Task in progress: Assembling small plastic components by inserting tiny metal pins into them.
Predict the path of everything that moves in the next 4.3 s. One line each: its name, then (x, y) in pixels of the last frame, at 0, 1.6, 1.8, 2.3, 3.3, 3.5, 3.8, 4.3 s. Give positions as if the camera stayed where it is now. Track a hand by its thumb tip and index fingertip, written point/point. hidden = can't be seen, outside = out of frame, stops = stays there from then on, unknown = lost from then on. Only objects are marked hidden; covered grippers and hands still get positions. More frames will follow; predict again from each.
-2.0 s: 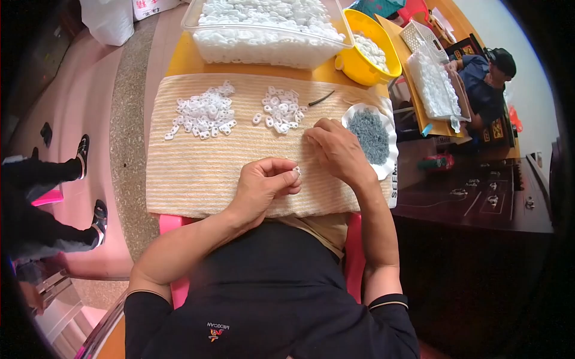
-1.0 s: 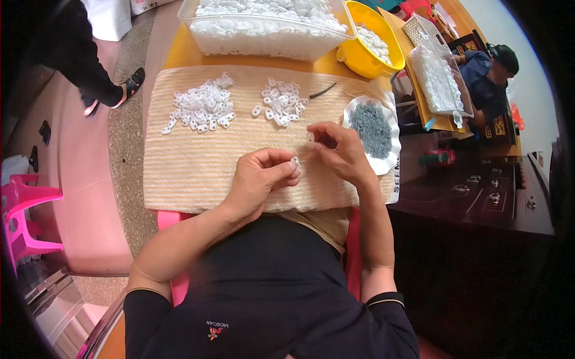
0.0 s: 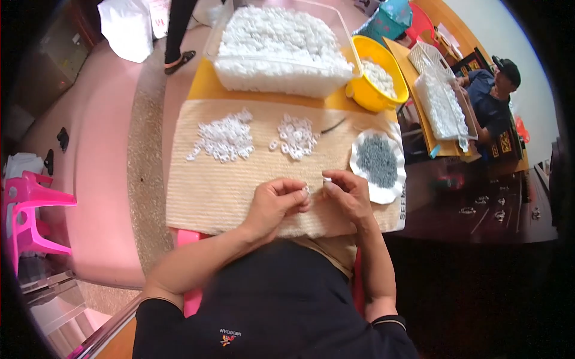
white oval plastic cover with holes: (327, 180) (323, 177) (323, 176) (323, 180) (322, 187) stops
right hand: (327, 185)/(324, 175) (323, 183)/(322, 169) (323, 184)/(322, 169) (325, 185)/(323, 171) (322, 195)/(319, 180) stops

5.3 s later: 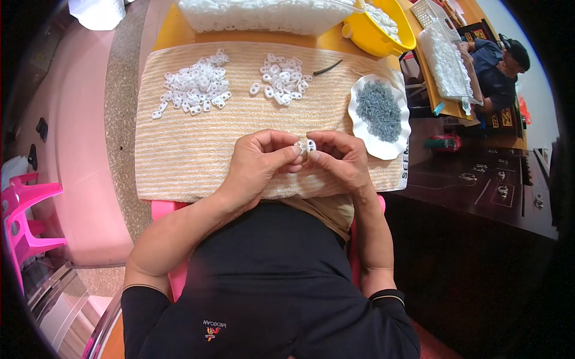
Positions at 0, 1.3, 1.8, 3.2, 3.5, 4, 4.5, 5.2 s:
white plastic shell half: (299, 145) (299, 149) (298, 151) (303, 158) (304, 157) (310, 158) hidden hidden
white oval plastic cover with holes: (311, 145) (306, 151) (305, 153) (308, 159) (308, 159) (311, 157) hidden hidden
left hand: (296, 147)/(299, 143) (298, 151)/(301, 149) (298, 151)/(301, 150) (301, 158)/(299, 156) (302, 159)/(297, 157) (300, 157)/(298, 157) (299, 148)/(298, 151) (303, 149)/(301, 153)
right hand: (312, 154)/(307, 136) (309, 159)/(303, 143) (309, 162)/(302, 145) (306, 168)/(301, 151) (304, 169)/(301, 151) (307, 166)/(305, 156) (401, 39)/(399, 35) (320, 83)/(316, 76)

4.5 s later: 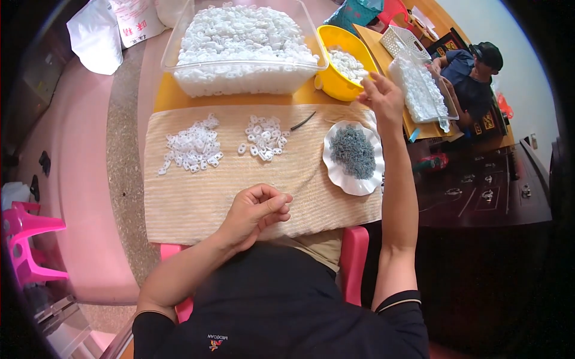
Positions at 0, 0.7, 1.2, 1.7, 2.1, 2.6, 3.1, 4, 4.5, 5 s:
white plastic shell half: hidden (287, 134) (284, 139) (282, 197) (288, 204) stops
tiny metal pin: hidden hidden hidden hidden hidden hidden hidden (328, 185) (292, 202) (290, 204)
left hand: (280, 196)/(280, 199) (283, 197)/(282, 200) (278, 192)/(280, 194) (276, 193)/(277, 192) (284, 208)/(284, 201) stops
right hand: (362, 82)/(361, 78) (296, 136)/(292, 130) (293, 145)/(292, 140) (288, 198)/(285, 192) (294, 207)/(288, 202) (344, 176)/(346, 168) (344, 177)/(345, 174) (332, 188)/(334, 185) (298, 205)/(301, 202) (295, 206)/(296, 201)

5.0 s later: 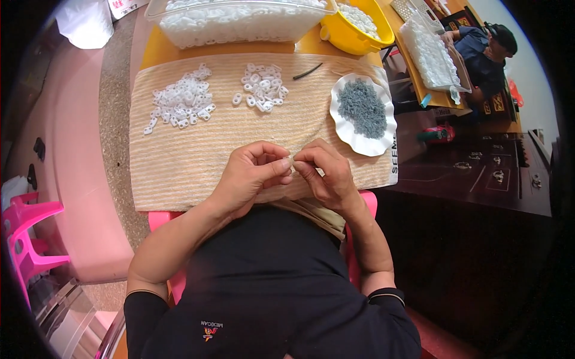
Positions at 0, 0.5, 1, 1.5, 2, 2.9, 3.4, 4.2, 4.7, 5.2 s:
white plastic shell half: (290, 161) (289, 157) (289, 157) (288, 158) (289, 160) (289, 157) (278, 145) stops
left hand: (286, 161)/(288, 155) (284, 158)/(287, 153) (284, 158)/(288, 153) (285, 159)/(287, 154) (285, 161)/(288, 154) (285, 160)/(287, 153) (272, 147)/(275, 141) (273, 147)/(274, 141) unknown
right hand: (299, 164)/(300, 159) (298, 158)/(297, 157) (298, 157)/(297, 158) (297, 159)/(296, 160) (296, 159)/(297, 162) (298, 156)/(294, 155) (286, 120)/(283, 110) (289, 112)/(289, 108) (275, 116)/(275, 105) (279, 120)/(276, 111)

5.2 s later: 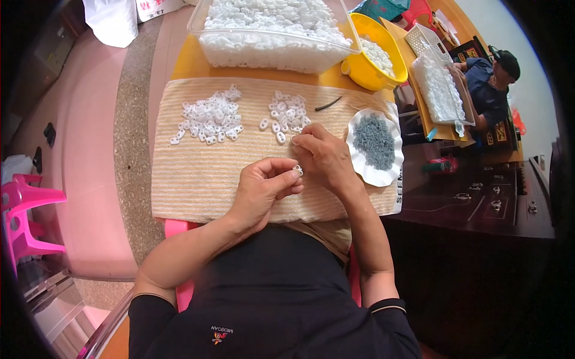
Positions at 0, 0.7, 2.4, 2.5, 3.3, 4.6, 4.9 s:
white plastic shell half: (297, 170) (297, 170) (281, 155) (279, 153) (276, 148) (295, 169) (299, 172)
white oval plastic cover with holes: hidden hidden (320, 144) (318, 144) (307, 156) stops
small white two-hole plastic piece: (295, 140) hidden (306, 144) stops
left hand: (295, 172)/(295, 166) (292, 171)/(295, 164) (276, 159)/(276, 152) (274, 157)/(274, 150) (271, 151)/(271, 144) (291, 168)/(292, 163) (294, 171)/(296, 168)
right hand: (299, 147)/(298, 139) (285, 149)/(282, 142) (318, 151)/(318, 138) (317, 151)/(317, 138) (314, 162)/(311, 152) (311, 170)/(309, 171) (308, 172)/(307, 172)

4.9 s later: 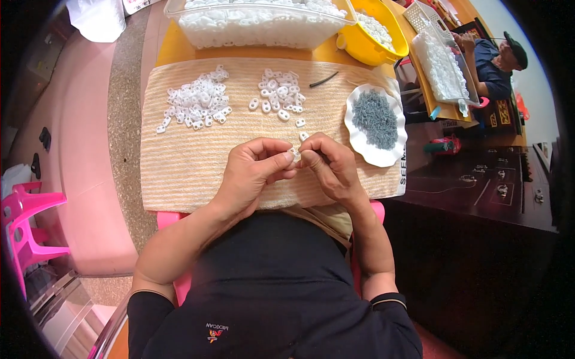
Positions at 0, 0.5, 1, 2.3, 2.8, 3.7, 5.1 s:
right hand: (304, 153)/(303, 153) (305, 154)/(305, 154) (303, 158)/(304, 158) (305, 158)/(306, 158) (305, 158)/(306, 157) (307, 158)/(301, 159) (317, 156)/(310, 154)

